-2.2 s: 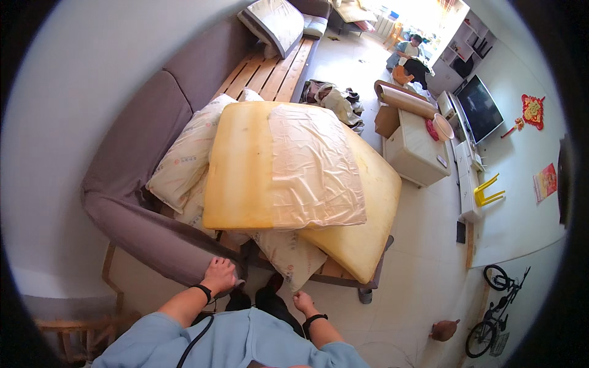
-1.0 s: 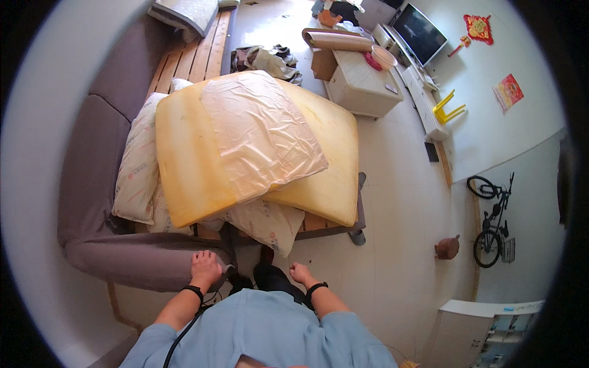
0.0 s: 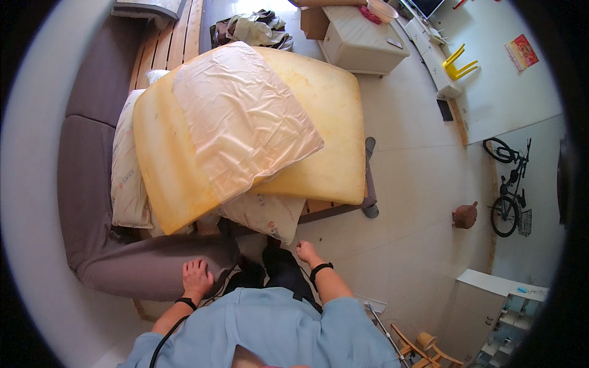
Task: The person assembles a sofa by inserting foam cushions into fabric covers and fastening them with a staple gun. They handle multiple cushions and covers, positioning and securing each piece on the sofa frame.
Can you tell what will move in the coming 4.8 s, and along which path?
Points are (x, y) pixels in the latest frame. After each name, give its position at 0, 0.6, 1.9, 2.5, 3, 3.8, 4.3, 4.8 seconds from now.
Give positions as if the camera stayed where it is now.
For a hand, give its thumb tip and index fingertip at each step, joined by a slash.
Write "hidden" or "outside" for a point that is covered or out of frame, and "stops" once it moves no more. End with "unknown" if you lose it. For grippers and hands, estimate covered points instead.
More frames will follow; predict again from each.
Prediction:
left hand: (209, 273)/(205, 265) (207, 273)/(204, 265) (209, 274)/(206, 267) (210, 273)/(206, 266) (209, 268)/(204, 261) (231, 272)/(228, 268) (293, 246)/(291, 241) (316, 230)/(313, 228)
right hand: (296, 248)/(298, 246) (309, 253)/(310, 251) (300, 247)/(300, 247) (303, 244)/(305, 243) (313, 261)/(315, 258) (350, 277)/(350, 275) (387, 266)/(386, 266) (398, 256)/(397, 255)

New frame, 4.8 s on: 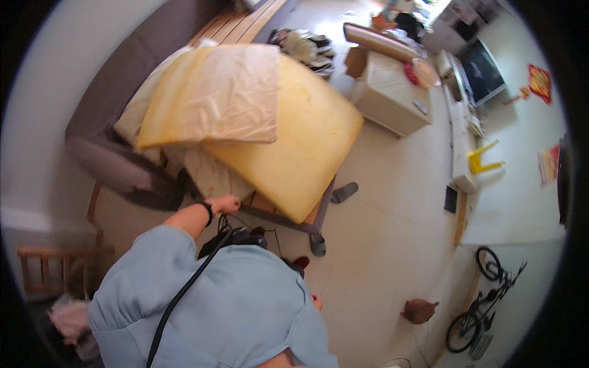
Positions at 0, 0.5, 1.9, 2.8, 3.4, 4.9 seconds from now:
left hand: (233, 209)/(234, 208) (240, 273)/(241, 278) (259, 242)/(256, 245) (396, 217)/(396, 211) (438, 201)/(439, 199) (407, 340)/(401, 339)
right hand: (308, 294)/(309, 294) (366, 287)/(365, 286) (347, 315)/(347, 316) (445, 258)/(442, 257) (452, 260)/(448, 261) (378, 340)/(371, 340)

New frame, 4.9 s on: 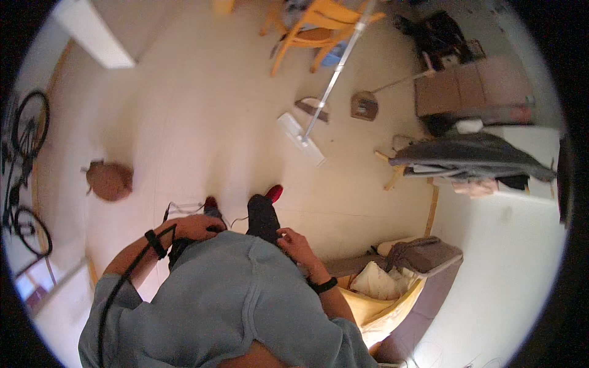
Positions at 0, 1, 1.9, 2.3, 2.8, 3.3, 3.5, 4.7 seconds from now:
left hand: (218, 236)/(224, 229) (386, 118)/(389, 102) (419, 106)/(415, 110) (427, 78)/(423, 77) (414, 43)/(410, 42) (411, 34)/(408, 34) (413, 34)/(409, 34) (423, 19)/(418, 20)
right hand: (281, 239)/(283, 231) (430, 133)/(426, 142) (451, 93)/(451, 99) (434, 81)/(432, 83) (405, 51)/(404, 53) (408, 42)/(407, 43) (409, 42)/(408, 43) (390, 14)/(389, 15)

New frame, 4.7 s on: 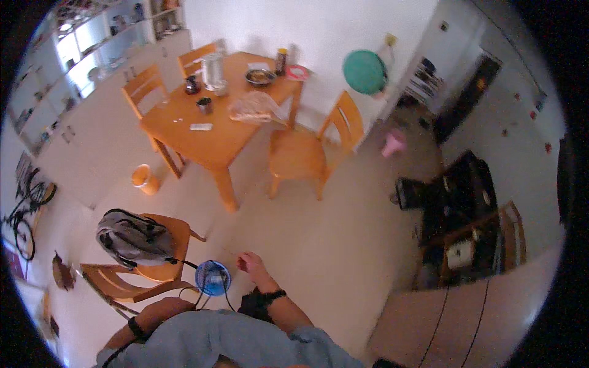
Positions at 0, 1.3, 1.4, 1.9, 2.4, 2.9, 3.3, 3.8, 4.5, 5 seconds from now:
left hand: (194, 318)/(197, 313) (370, 202)/(365, 204) (382, 196)/(377, 199) (414, 160)/(408, 161) (420, 132)/(419, 132) (424, 115)/(421, 117) (426, 109)/(424, 110) (424, 99)/(423, 101) (428, 88)/(426, 89) (428, 89)/(426, 90)
right hand: (243, 255)/(240, 259) (391, 260)/(390, 260) (397, 251)/(396, 251) (423, 188)/(422, 189) (430, 185)/(429, 189) (427, 152)/(428, 152) (432, 135)/(432, 137) (429, 134)/(429, 134) (416, 60)/(416, 59) (406, 51)/(406, 49)

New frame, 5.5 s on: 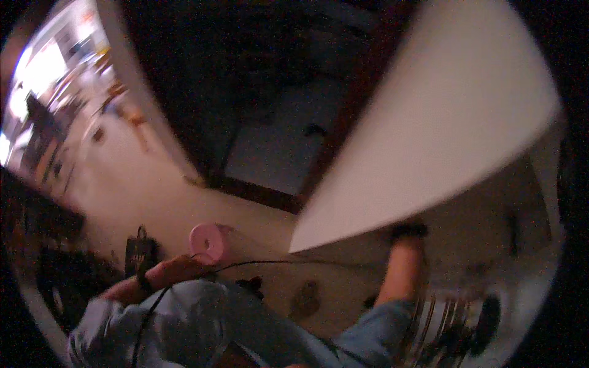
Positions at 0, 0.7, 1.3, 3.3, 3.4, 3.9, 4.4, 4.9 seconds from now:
brown long-handled dustpan: hidden (105, 132) (105, 132) (105, 132) (105, 132) (109, 129) (117, 126) (120, 121)
left hand: (202, 278)/(209, 276) (163, 256)/(168, 254) (115, 229)/(119, 230) (71, 126)/(72, 128) (68, 126)/(69, 128) (66, 121)/(67, 122) (74, 102)/(75, 103) (78, 95)/(80, 96)
right hand: (409, 160)/(414, 156) (245, 218)/(253, 218) (165, 203)/(166, 206) (82, 101)/(85, 99) (80, 104)/(83, 100) (94, 95)/(97, 92) (100, 96)/(103, 95) (96, 87)/(99, 88)

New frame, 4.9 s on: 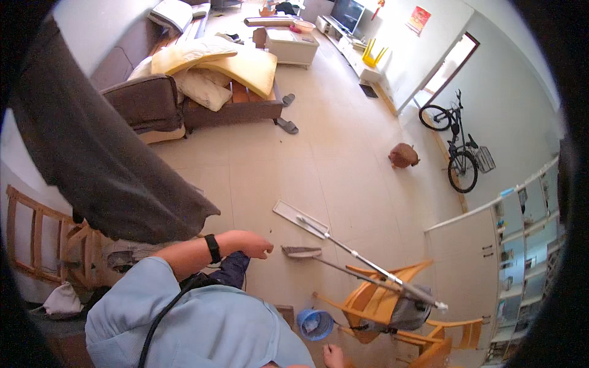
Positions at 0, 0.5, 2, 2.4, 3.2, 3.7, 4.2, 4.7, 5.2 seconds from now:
small dark hand tool: hidden hidden (184, 101) (181, 117) (170, 118) hidden hidden hidden hidden
left hand: (259, 259)/(263, 253) (247, 162)/(248, 161) (154, 72)/(156, 73) (170, 79)/(169, 83) (166, 125)/(163, 128) (165, 124)/(163, 127) (165, 123)/(165, 125) (167, 119)/(168, 121) (170, 120)/(166, 126)
right hand: (319, 342)/(322, 342) (311, 207)/(311, 212) (181, 101)/(182, 105) (180, 116)/(182, 119) (169, 117)/(171, 120) (171, 122)/(172, 122) (171, 121)/(171, 121) (172, 120)/(173, 122) (172, 132)/(173, 136)

